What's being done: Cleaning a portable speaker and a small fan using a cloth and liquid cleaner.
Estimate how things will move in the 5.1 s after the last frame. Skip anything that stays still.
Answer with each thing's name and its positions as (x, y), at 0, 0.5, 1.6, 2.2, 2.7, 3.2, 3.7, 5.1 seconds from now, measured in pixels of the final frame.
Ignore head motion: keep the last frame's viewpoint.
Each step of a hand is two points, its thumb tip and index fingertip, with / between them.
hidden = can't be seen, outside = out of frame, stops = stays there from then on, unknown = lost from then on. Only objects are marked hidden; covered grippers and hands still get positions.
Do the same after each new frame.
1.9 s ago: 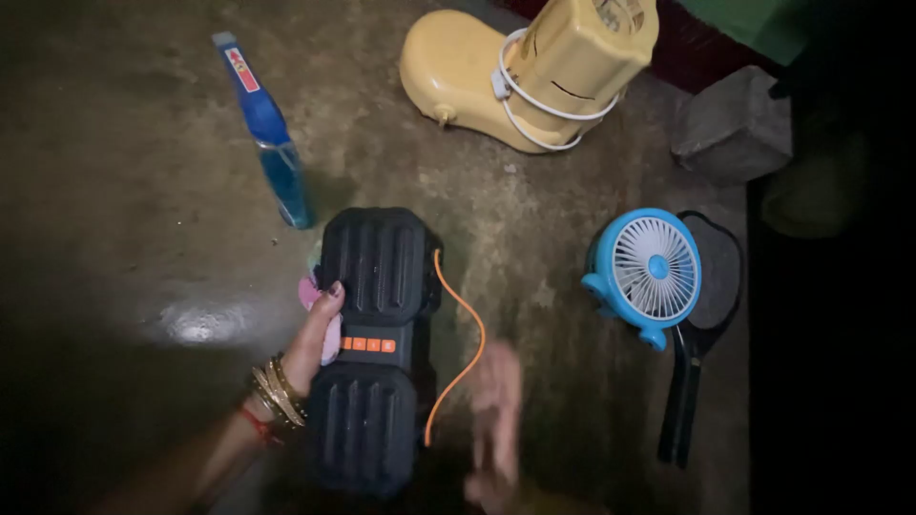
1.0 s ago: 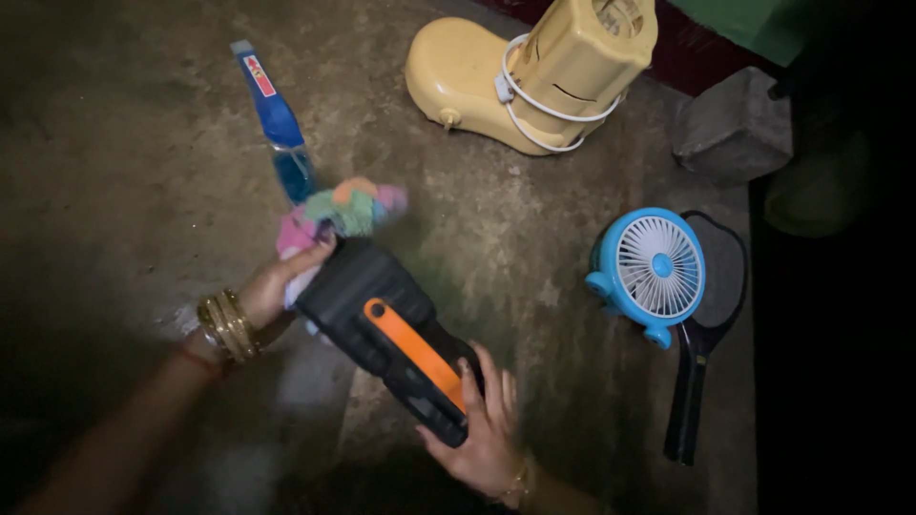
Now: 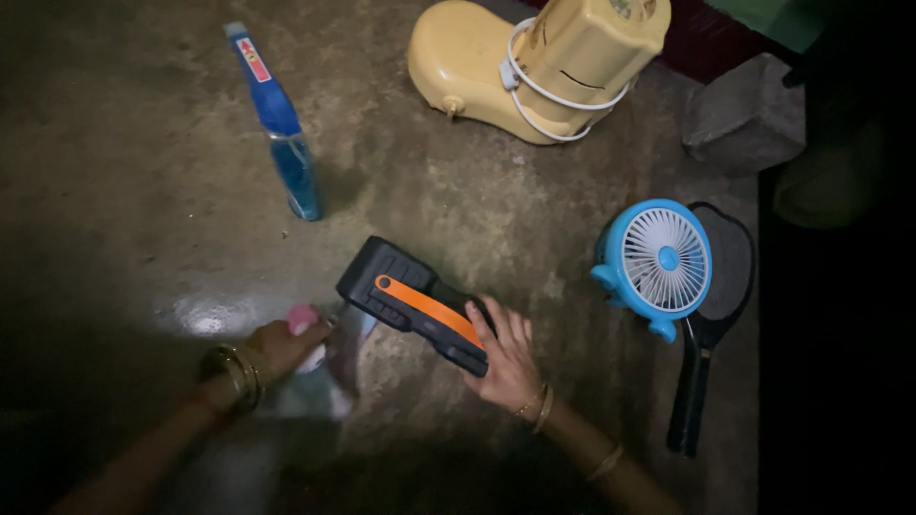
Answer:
black portable speaker with orange strap: (421, 306) (422, 313) (413, 297) (405, 284) (402, 288) (400, 286) (399, 289) (395, 292)
pastel multicolored cloth: (318, 351) (362, 410) (496, 371) (402, 295) (441, 356) (422, 321) (489, 303) (431, 258)
left hand: (325, 321)/(298, 352) (384, 418)/(384, 413) (370, 333)/(363, 264) (372, 318)/(350, 265) (371, 312)/(359, 270) (368, 313)/(351, 271) (366, 315)/(351, 275) (362, 315)/(344, 285)
right hand: (461, 365)/(470, 302) (456, 375)/(471, 305) (515, 372)/(505, 357) (389, 285)/(399, 249) (433, 360)/(432, 337) (412, 331)/(414, 301) (520, 327)/(496, 312) (399, 299)/(384, 261)

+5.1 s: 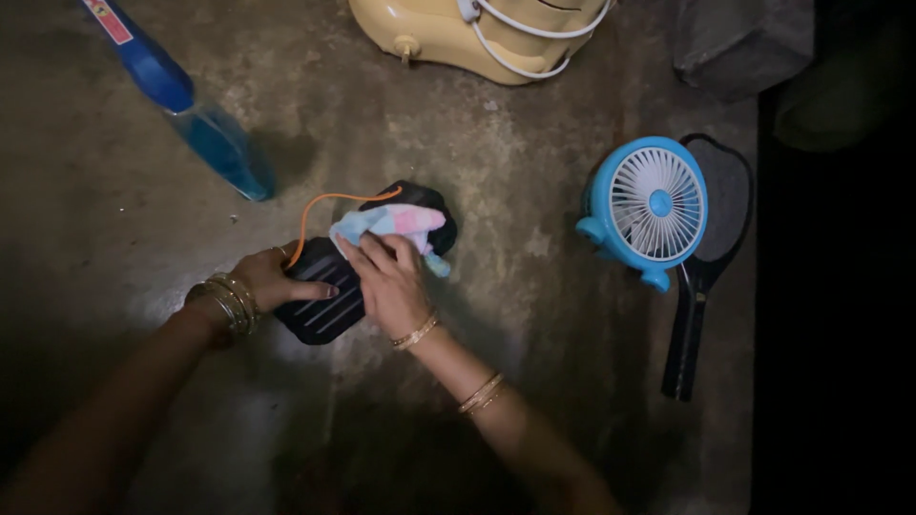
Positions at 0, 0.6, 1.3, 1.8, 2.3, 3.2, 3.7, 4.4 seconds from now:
black portable speaker with orange strap: (364, 266) (368, 263) (369, 261) (362, 259) (370, 259) (376, 247) (372, 245) (395, 281)
pastel multicolored cloth: (392, 229) (407, 301) (447, 291) (441, 227) (428, 244) (370, 276) (348, 310) (436, 269)
left hand: (327, 296)/(308, 263) (330, 294)/(305, 250) (330, 292)/(305, 248) (333, 296)/(314, 254) (339, 284)/(318, 243) (329, 242)/(324, 227) (333, 254)/(326, 237) (368, 357)/(340, 266)
right hand: (362, 277)/(338, 238) (404, 316)/(395, 304) (439, 300)/(437, 283) (440, 218)/(438, 193) (434, 247)/(428, 222) (363, 284)/(353, 252) (334, 342)/(314, 325) (412, 329)/(396, 280)

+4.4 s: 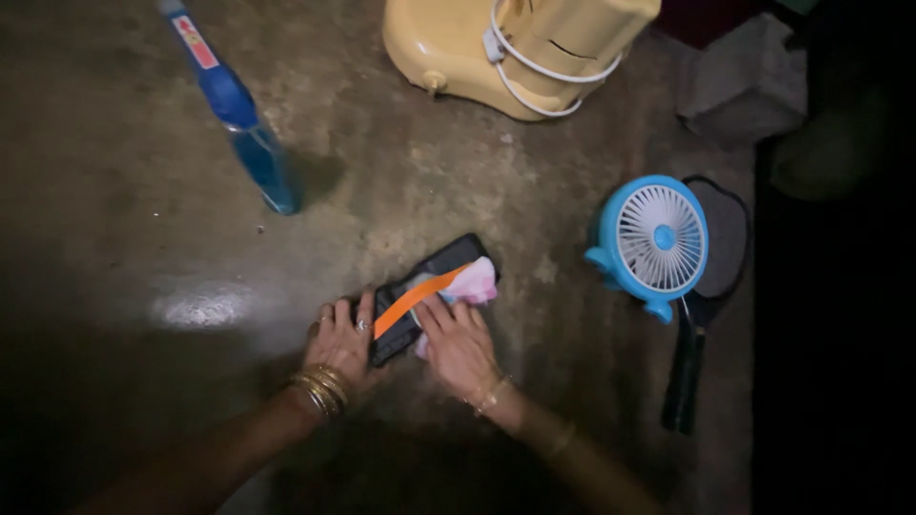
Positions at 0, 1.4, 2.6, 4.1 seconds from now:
pastel multicolored cloth: (455, 292) (435, 296) (425, 314) (420, 341)
blue spray bottle of cleaner: (243, 124) (243, 124) (243, 124) (346, 305)
left hand: (387, 374)/(364, 286) (388, 369)/(366, 286) (421, 263)/(431, 278) (358, 313)/(366, 260)
right hand: (430, 348)/(418, 301) (410, 340)/(394, 288) (448, 287)/(449, 261) (457, 316)/(440, 305)

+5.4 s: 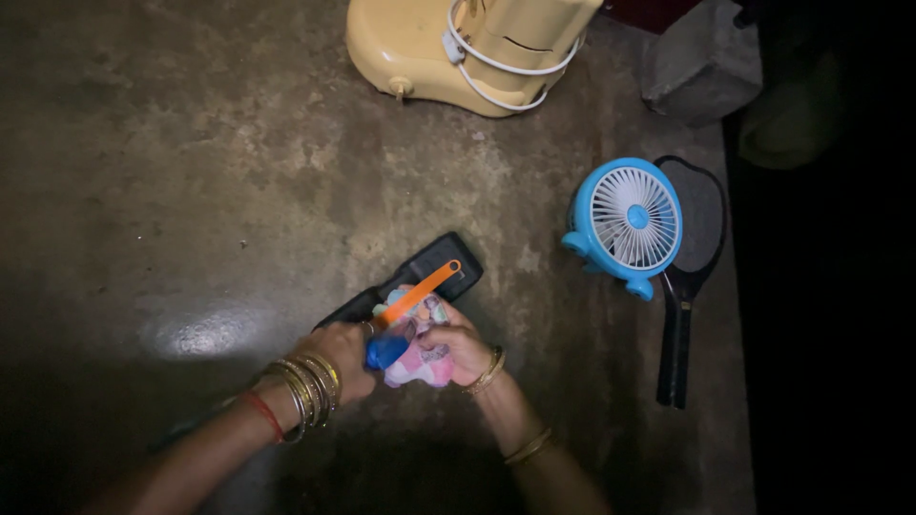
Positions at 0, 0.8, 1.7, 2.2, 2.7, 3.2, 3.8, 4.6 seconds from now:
pastel multicolored cloth: (418, 340) (416, 342) (416, 344) (496, 277) (415, 282) (481, 274) (394, 325) (439, 283)
blue spray bottle of cleaner: (365, 358) (341, 347) (174, 176) (166, 179) stops
left hand: (361, 374)/(364, 349) (345, 369)/(367, 325) (217, 174)/(112, 126) (383, 255)/(406, 293) (358, 247)/(407, 295) (361, 250)/(422, 297) (354, 253)/(416, 296) (372, 259)/(423, 289)
right hand: (426, 345)/(401, 290) (431, 337)/(404, 291) (428, 334)/(410, 298) (492, 291)/(507, 258) (416, 304)/(418, 269) (474, 284)/(490, 258) (374, 358)/(389, 305) (436, 274)/(444, 252)

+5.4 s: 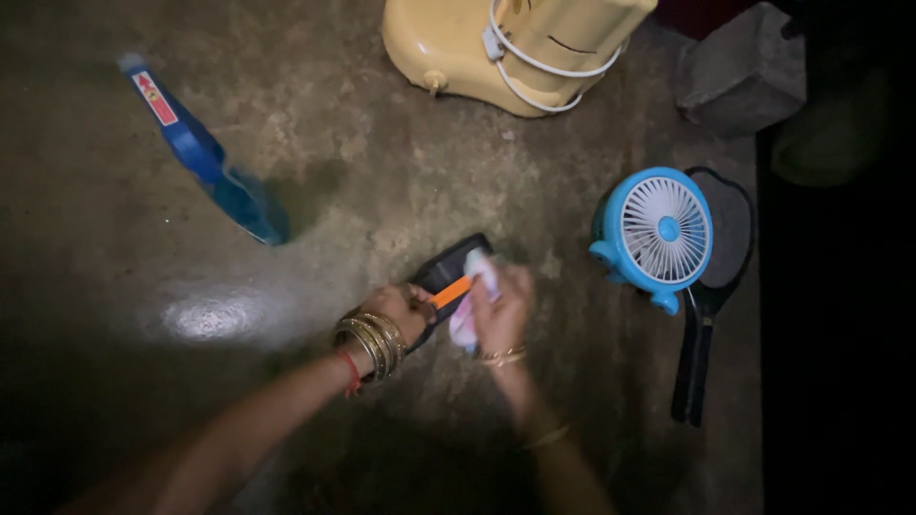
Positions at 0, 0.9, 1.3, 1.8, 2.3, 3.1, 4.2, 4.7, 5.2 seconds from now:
pastel multicolored cloth: (471, 296) (471, 290) (427, 326) (353, 383) (369, 397) (424, 313) (435, 301) (419, 314) (403, 279)
left hand: (429, 306)/(426, 305) (423, 307)/(422, 312) (406, 259)/(401, 298) (435, 287)/(435, 284) (415, 287)/(412, 281) (398, 355)/(366, 276) (383, 361)/(377, 272) stops
right hand: (477, 283)/(483, 259) (467, 293)/(465, 265) (424, 328)/(425, 297) (360, 405)/(346, 384) (365, 394)/(353, 358) (428, 326)/(420, 297) (434, 324)/(426, 293) (429, 337)/(413, 311) (410, 311)/(406, 291)

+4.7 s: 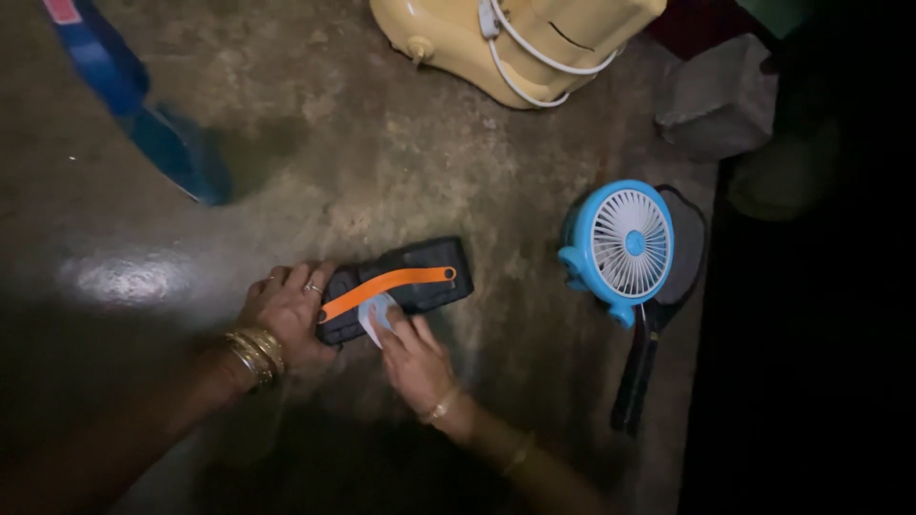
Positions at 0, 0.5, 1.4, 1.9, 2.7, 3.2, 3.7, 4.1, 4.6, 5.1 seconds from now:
black portable speaker with orange strap: (389, 289) (386, 293) (389, 292) (388, 294) (387, 291) (385, 294) (379, 297) (372, 301) stops
pastel multicolored cloth: (376, 316) (362, 276) (423, 314) (472, 300) (461, 317) (440, 309) (379, 334) (324, 343) (253, 306) hidden
left hand: (329, 356)/(331, 261) (327, 359)/(329, 265) (329, 358)/(329, 266) (333, 359)/(330, 264) (332, 355)/(328, 262) (328, 362)/(325, 265) (294, 374)/(278, 276) (292, 367)/(281, 283) (272, 345)/(277, 311) (214, 277)/(226, 250)
right hand: (385, 343)/(371, 312) (367, 311)/(365, 289) (423, 340)/(419, 305) (474, 306)/(458, 280) (467, 317)/(471, 272) (451, 303)/(444, 320) (385, 350)/(374, 317) (334, 371)/(311, 339) (263, 355)/(263, 306) (254, 354)/(249, 315)

